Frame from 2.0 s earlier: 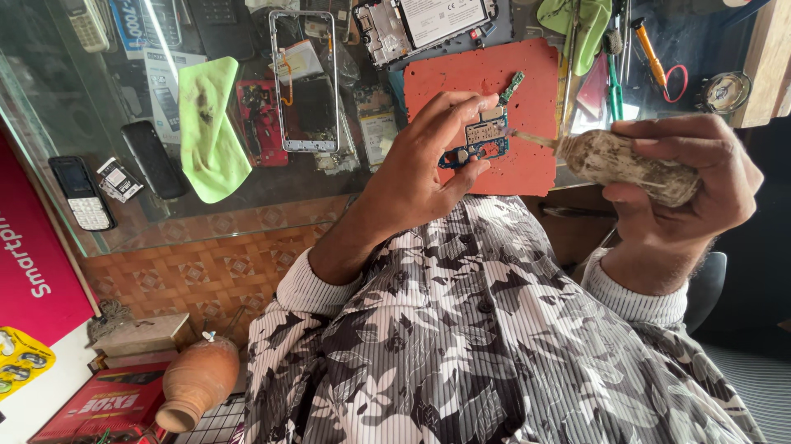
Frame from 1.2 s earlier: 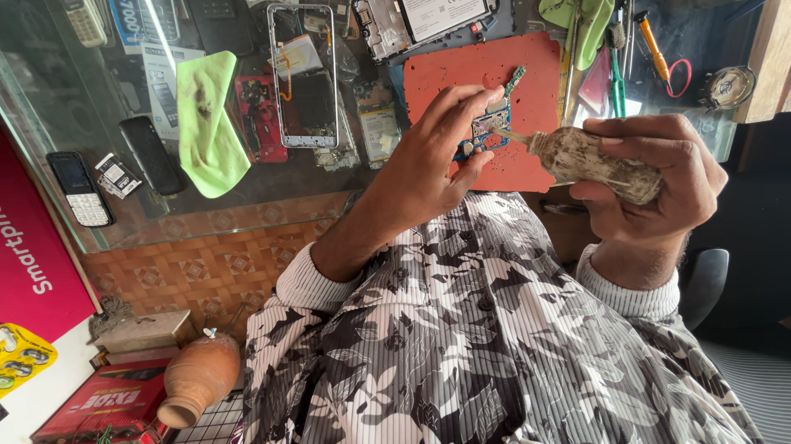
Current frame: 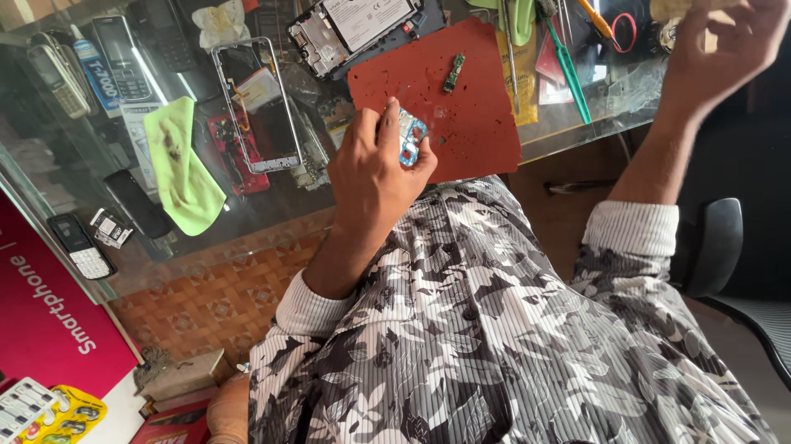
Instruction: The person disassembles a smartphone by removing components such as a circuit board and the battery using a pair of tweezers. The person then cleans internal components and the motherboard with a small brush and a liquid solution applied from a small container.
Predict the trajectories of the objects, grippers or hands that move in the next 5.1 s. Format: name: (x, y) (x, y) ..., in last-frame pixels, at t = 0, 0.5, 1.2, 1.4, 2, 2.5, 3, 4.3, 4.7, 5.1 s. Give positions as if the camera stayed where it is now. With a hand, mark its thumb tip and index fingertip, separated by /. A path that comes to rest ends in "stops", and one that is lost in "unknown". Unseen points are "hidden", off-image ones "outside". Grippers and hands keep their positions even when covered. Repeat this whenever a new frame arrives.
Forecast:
stained squeeze bottle with nozzle: (695, 27) hidden hidden hidden outside outside outside outside outside hidden
blue phone motherboard: (409, 137) (401, 138) (380, 129) (372, 139) (400, 142) (405, 133) (404, 131) (392, 122) stops
green toothbrush: (569, 72) (569, 72) (569, 72) (569, 72) (568, 42) (571, 49) (582, 23) (391, 144) (402, 140) (418, 130)
long metal tweezers: (510, 59) (510, 59) (510, 59) (516, 35) (502, 55) stops
left hand: (419, 145)/(393, 106) (410, 142)/(389, 111) (396, 139)/(369, 102) (386, 152)/(357, 108) (413, 161)/(385, 122) (416, 155)/(386, 111) (422, 157)/(383, 112) (404, 144)/(366, 111) stops

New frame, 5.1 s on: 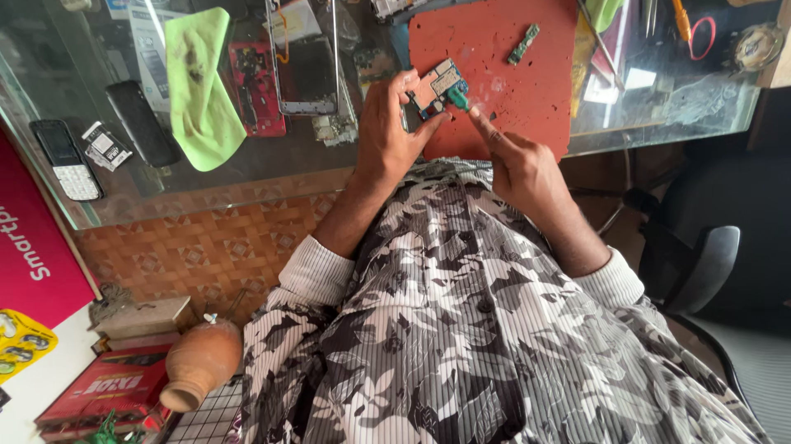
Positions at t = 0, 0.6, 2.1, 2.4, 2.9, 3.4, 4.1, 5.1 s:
green toothbrush: (466, 106) (466, 94) (476, 80) (476, 70) (470, 70) (486, 83) (479, 104) (478, 84)
right hand: (497, 158)/(473, 110) (490, 151)/(471, 99) (502, 139)/(482, 86) (498, 137)/(478, 83) (492, 141)/(474, 85) (502, 154)/(480, 101) (506, 164)/(483, 112) (503, 135)/(479, 85)

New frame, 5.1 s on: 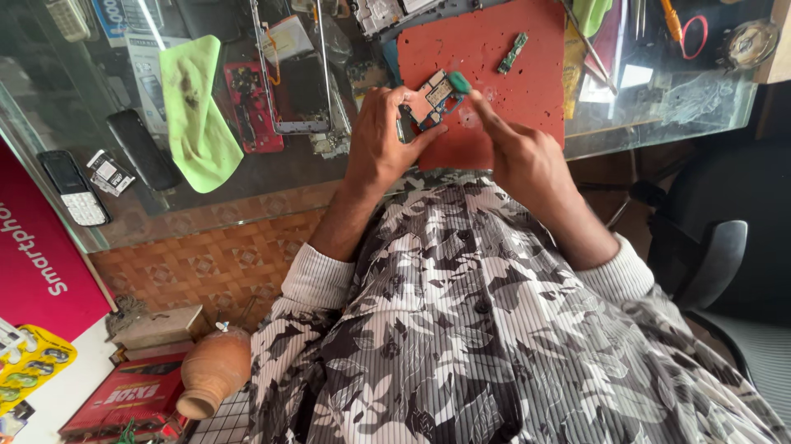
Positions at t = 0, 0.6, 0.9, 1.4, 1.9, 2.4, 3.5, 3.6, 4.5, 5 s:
blue phone motherboard: (431, 101) (425, 106) (434, 100) (456, 94) (454, 95) (447, 98) hidden hidden hidden hidden
green toothbrush: (466, 90) (442, 76) (495, 128) (475, 87) (487, 143) (522, 55) (550, 89) stops
opened smartphone body with battery: (399, 9) (399, 9) (399, 9) (399, 9) (399, 9) (421, 15) hidden (489, 202) (462, 103) (498, 75)
left hand: (443, 131)/(411, 92) (443, 133)/(412, 96) (452, 134)/(414, 98) (463, 124)/(446, 73) (466, 129)/(444, 74) (391, 52)/outside (487, 197)/(421, 49) (421, 189)/(424, 28) (440, 74)/(439, 48) (493, 122)/(449, 29)
right hand: (494, 139)/(467, 90) (485, 135)/(457, 85) (531, 166)/(505, 124) (506, 145)/(488, 91) (525, 186)/(496, 139) (513, 100)/(523, 55) (489, 134)/(503, 63) (475, 162)/(485, 84) (499, 151)/(515, 61) (609, 71)/(655, 30)

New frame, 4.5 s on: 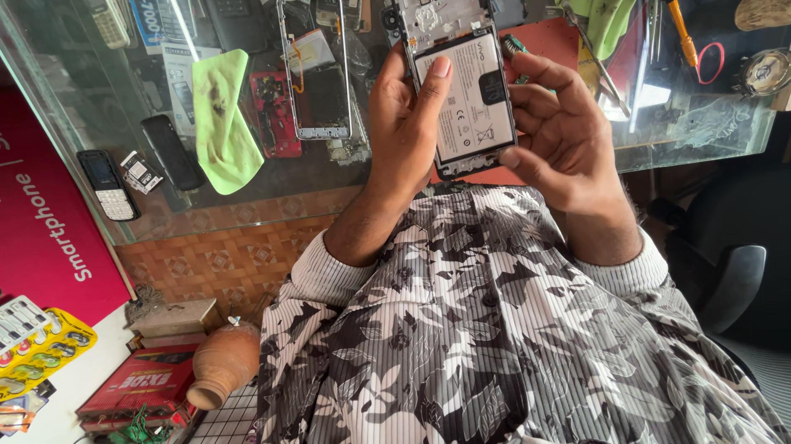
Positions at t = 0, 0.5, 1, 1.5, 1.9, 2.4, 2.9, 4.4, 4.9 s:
stained squeeze bottle with nozzle: (764, 12) (764, 12) (694, 80) (618, 154) (601, 153) (729, 99) outside hidden hidden
green toothbrush: (519, 47) (519, 47) (519, 47) (519, 47) (519, 47) (519, 47) (519, 47) (551, 134) (557, 129)
opened smartphone body with battery: (460, 80) (480, 68) (473, 48) (446, 30) (446, 35) (449, 38) (453, 30) (497, 58) (497, 59)
left hand: (450, 73)/(450, 49) (501, 122)/(460, 32) (493, 85)/(464, 18) (487, 77)/(425, 18) (488, 81)/(431, 28) (486, 79)/(424, 18) (486, 80)/(429, 14) (494, 107)/(455, 16) (497, 105)/(463, 17)
right hand: (505, 147)/(522, 60) (617, 74)/(663, 34) (787, 34)/outside (568, 173)/(638, 124) (553, 173)/(624, 127) (707, 130)/(763, 96) outside (546, 141)/(580, 140) (542, 135)/(579, 130)

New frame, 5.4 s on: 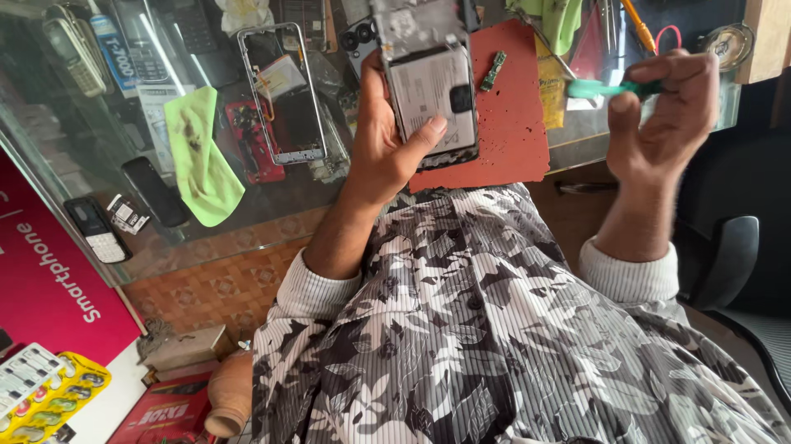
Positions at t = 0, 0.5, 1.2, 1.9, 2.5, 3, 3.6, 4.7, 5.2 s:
stained squeeze bottle with nozzle: hidden hidden hidden hidden (544, 165) (542, 167) (587, 137) (749, 8) (716, 6)
green toothbrush: (620, 88) (507, 149) (630, 23) (646, 41) stops
opened smartphone body with battery: (429, 84) (449, 108) (433, 109) (454, 109) (449, 104) (451, 105) (450, 104) (413, 113) (416, 109)
left hand: (436, 120)/(401, 47) (428, 108)/(439, 85) (424, 114)/(418, 78) (443, 146)/(421, 110) (437, 143)/(424, 107) (439, 143)/(426, 108) (437, 142)/(420, 106) (411, 136)/(392, 97) (411, 129)/(393, 90)
right hand: (609, 95)/(636, 81) (488, 129)/(495, 87) (620, 61)/(646, 13) unknown

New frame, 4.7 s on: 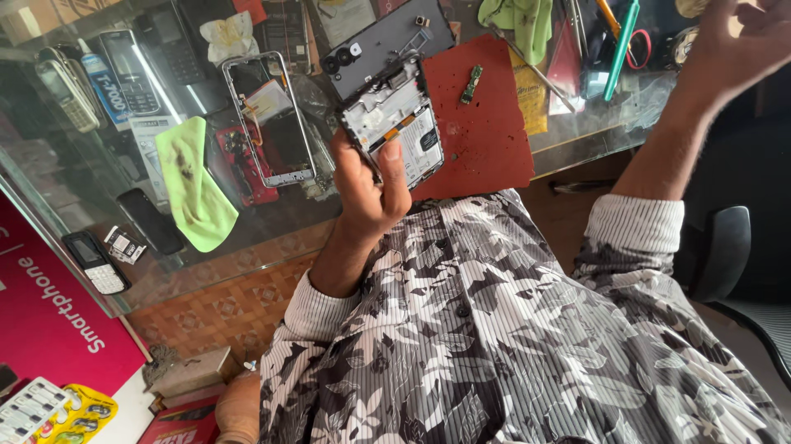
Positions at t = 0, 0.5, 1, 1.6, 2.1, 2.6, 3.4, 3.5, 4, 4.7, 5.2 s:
stained squeeze bottle with nozzle: (702, 6) (669, 7) stops
green toothbrush: (622, 49) (622, 49) (531, 131) (455, 143) (469, 142) (459, 144) (445, 163) (446, 164) (541, 104) (539, 110) (548, 90)
opened smartphone body with battery: (392, 126) (395, 121) (434, 116) (439, 134) (433, 138) (431, 132) (379, 181) (378, 183) (458, 112) (441, 107) (447, 105)
left hand: (392, 148)/(370, 112) (391, 141)/(370, 105) (423, 144)/(405, 103) (432, 157)/(414, 106) (427, 153)/(407, 99) (420, 150)/(404, 94) (386, 175)/(370, 163) (387, 177)/(371, 160) (457, 121)/(449, 88) (444, 116)/(437, 82) (442, 90)/(443, 84)
right hand: outside (641, 24)/(673, 12) (574, 121)/(577, 122) (504, 133)/(500, 139) (512, 130)/(505, 137) (505, 133)/(510, 140) (463, 169)/(458, 162) (460, 168)/(456, 163) (560, 120)/(550, 113) (564, 114)/(564, 114) (550, 119)/(544, 113)

